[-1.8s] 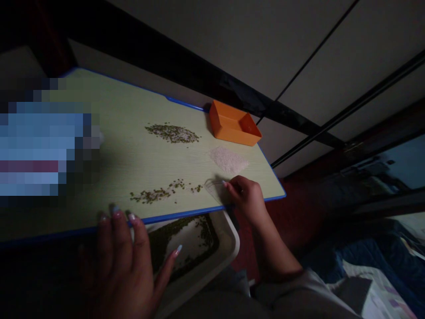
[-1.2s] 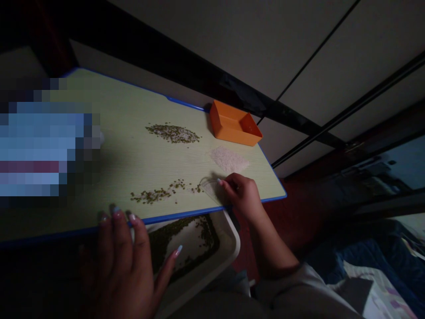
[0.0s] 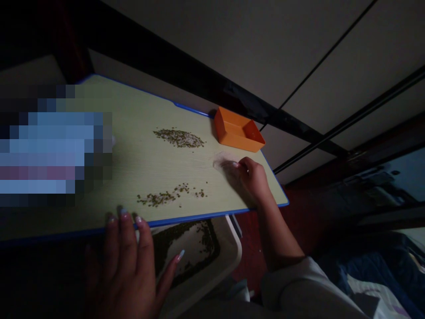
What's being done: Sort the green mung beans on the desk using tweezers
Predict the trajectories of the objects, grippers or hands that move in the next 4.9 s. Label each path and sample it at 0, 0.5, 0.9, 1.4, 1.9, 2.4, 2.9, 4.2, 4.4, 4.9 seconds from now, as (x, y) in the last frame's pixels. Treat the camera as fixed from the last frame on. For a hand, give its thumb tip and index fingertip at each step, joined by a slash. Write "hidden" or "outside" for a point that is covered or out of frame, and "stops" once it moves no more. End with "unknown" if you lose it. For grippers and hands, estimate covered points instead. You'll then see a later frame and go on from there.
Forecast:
clear plastic sorting tool: (224, 163) (207, 180) (213, 188) (218, 194) (217, 189) (216, 191) (214, 190) (209, 190) stops
right hand: (235, 164)/(236, 168) (215, 176)/(217, 180) (221, 183)/(222, 187) (225, 190)/(226, 193) (226, 186)/(227, 189) (225, 188)/(226, 192) (224, 187)/(226, 191) (218, 188)/(220, 192) stops

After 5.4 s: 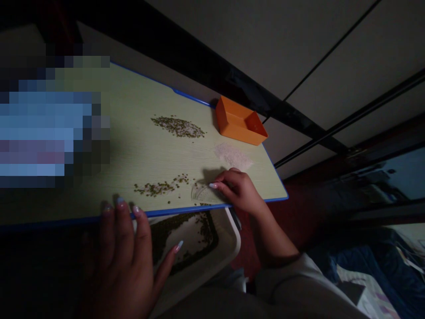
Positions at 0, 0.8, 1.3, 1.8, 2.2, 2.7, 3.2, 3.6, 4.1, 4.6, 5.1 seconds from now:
clear plastic sorting tool: (203, 188) (176, 193) (219, 169) (214, 181) (212, 181) (213, 188) (210, 185) (207, 182) (212, 178) stops
right hand: (212, 185)/(214, 189) (189, 189)/(194, 191) (229, 171)/(232, 177) (224, 179)/(226, 184) (221, 179)/(224, 183) (223, 187)/(225, 191) (221, 184)/(222, 188) (218, 181)/(220, 185) (222, 178)/(224, 182) stops

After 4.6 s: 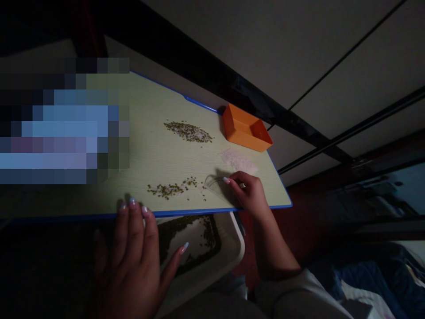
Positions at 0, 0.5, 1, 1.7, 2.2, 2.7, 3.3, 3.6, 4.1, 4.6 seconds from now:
clear plastic sorting tool: (216, 181) (216, 181) (217, 180) (217, 187) (215, 186) (212, 185) (213, 190) (214, 193) (214, 191) (209, 193)
right hand: (226, 180)/(227, 185) (227, 181)/(228, 185) (226, 178)/(228, 182) (230, 183)/(232, 188) (227, 184)/(229, 189) (222, 184)/(223, 187) (223, 189)/(224, 191) (224, 192)/(225, 195) (224, 189)/(225, 192) (220, 192)/(223, 195)

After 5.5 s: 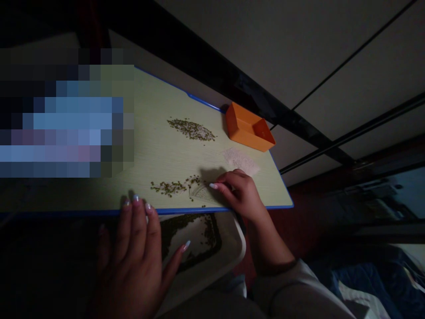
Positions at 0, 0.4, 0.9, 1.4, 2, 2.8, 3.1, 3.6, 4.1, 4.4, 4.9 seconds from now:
clear plastic sorting tool: (201, 188) (196, 191) (200, 197) (195, 193) (219, 177) (223, 178) (216, 176) (234, 170) (221, 160) (210, 162) (202, 174)
right hand: (213, 187)/(215, 189) (208, 188)/(210, 191) (211, 192)/(211, 195) (208, 192)/(211, 192) (229, 178)/(231, 181) (237, 179)/(238, 184) (227, 177)/(229, 183) (243, 170)/(244, 177) (230, 160)/(233, 165) (217, 159)/(222, 163) (209, 171)/(212, 174)

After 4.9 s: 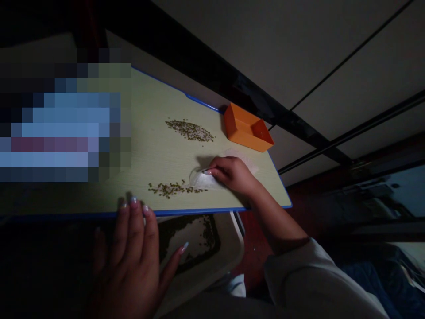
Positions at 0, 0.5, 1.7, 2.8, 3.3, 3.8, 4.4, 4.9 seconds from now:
clear plastic sorting tool: (201, 175) (208, 183) (214, 188) (216, 191) (212, 194) (212, 196) (213, 192) (212, 192)
right hand: (207, 172)/(210, 175) (216, 181)/(218, 183) (223, 186)/(226, 188) (225, 190)/(227, 191) (222, 193)/(223, 195) stops

